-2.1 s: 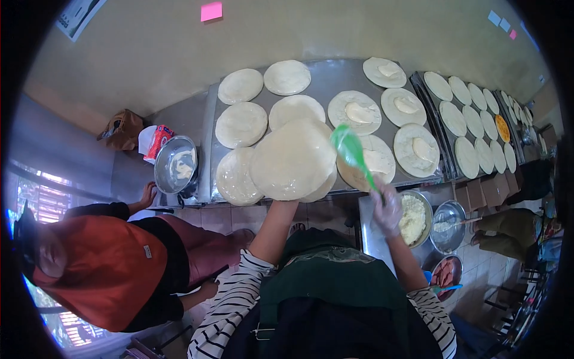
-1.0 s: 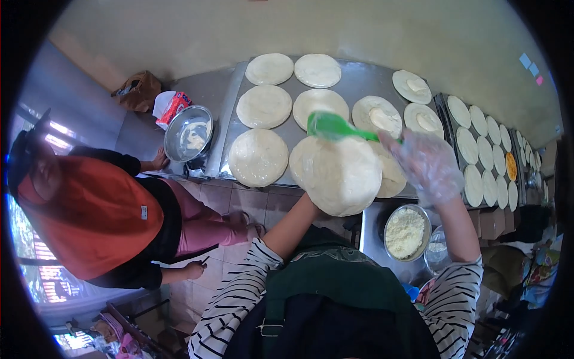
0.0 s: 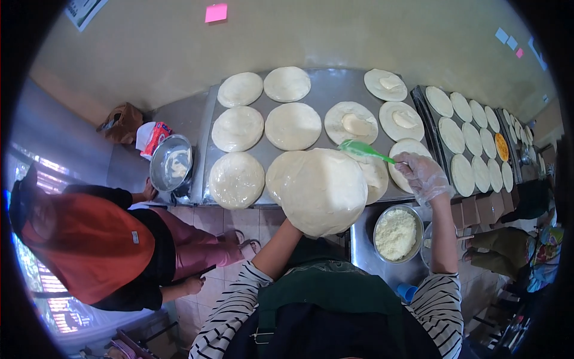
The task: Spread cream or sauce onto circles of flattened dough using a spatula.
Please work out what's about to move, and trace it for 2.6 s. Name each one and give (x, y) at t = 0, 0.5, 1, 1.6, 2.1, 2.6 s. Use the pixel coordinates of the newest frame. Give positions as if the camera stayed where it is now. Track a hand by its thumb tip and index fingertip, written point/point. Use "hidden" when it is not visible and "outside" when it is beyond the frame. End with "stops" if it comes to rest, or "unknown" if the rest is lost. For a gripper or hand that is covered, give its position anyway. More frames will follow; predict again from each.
green spatula: (366, 151) (402, 148) (409, 165) (404, 165) (405, 174) (381, 160)
flat round dough: (324, 192) (332, 142) (341, 85) stops
flat round dough: (351, 124) (351, 124) (351, 124) (351, 124) (353, 122) (345, 136)
left hand: (303, 177)/(322, 168) (312, 126)/(329, 121) (316, 108)/(340, 101) (311, 124)/(324, 138) (325, 124)/(337, 126) (333, 127)/(346, 123)
right hand: (394, 170)/(395, 164) (421, 175)/(424, 171) (422, 195)/(424, 191) (417, 196)/(418, 192) (406, 208)/(403, 205) (393, 194)/(393, 187)

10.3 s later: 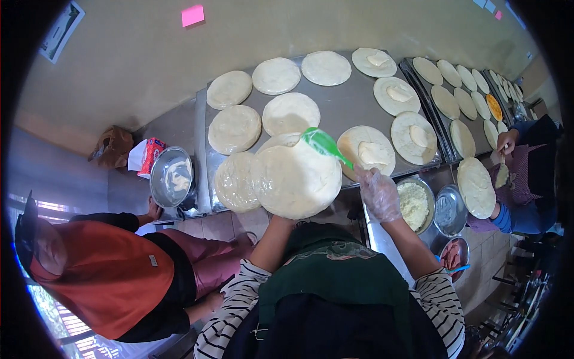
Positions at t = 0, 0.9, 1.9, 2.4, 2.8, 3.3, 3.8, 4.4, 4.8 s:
green spatula: (329, 148) (351, 165) (364, 156) (345, 153) (340, 149) (329, 138) (316, 149) (327, 129) (309, 136)
right hand: (362, 181)/(358, 168) (376, 198)/(375, 186) (385, 192)/(388, 182) (379, 183)/(380, 171) (367, 174)/(365, 166) (360, 166)/(356, 157) (362, 163)/(356, 153) (379, 146)/(367, 131) (359, 147)/(349, 135)

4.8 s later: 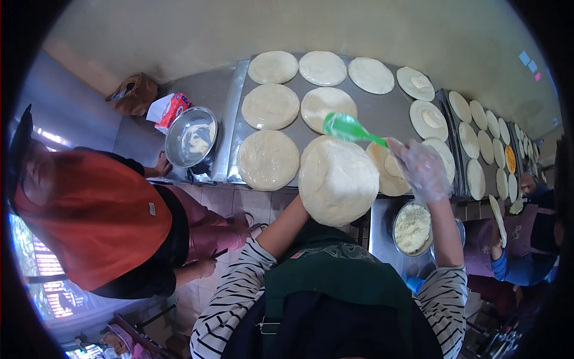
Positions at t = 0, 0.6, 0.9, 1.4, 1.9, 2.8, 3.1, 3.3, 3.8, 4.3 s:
green spatula: (353, 131) (341, 170) (325, 146) (328, 158) (374, 144) (377, 145) (381, 141) (400, 139) (436, 157) (444, 191)
flat round dough: (338, 180) (315, 139) (299, 120) (285, 121) (294, 138) (325, 164) (337, 171) (342, 173) (365, 159) (383, 117)
left hand: (328, 160)/(345, 152) (318, 119)/(337, 115) (314, 107)/(333, 104) (294, 106)/(315, 102) (289, 131)/(312, 124) (302, 159)/(325, 152) (308, 158)/(331, 153) (314, 156)/(337, 153) (344, 137)/(364, 136) (348, 124)/(374, 126)
right hand: (397, 156)/(391, 142) (395, 190)/(389, 172) (382, 176)/(370, 160) (377, 183)/(368, 171) (387, 184)/(392, 174) (399, 182)/(400, 176) (406, 174)/(407, 167) (423, 168)/(423, 163) (451, 188)/(451, 183) (451, 220)/(452, 214)

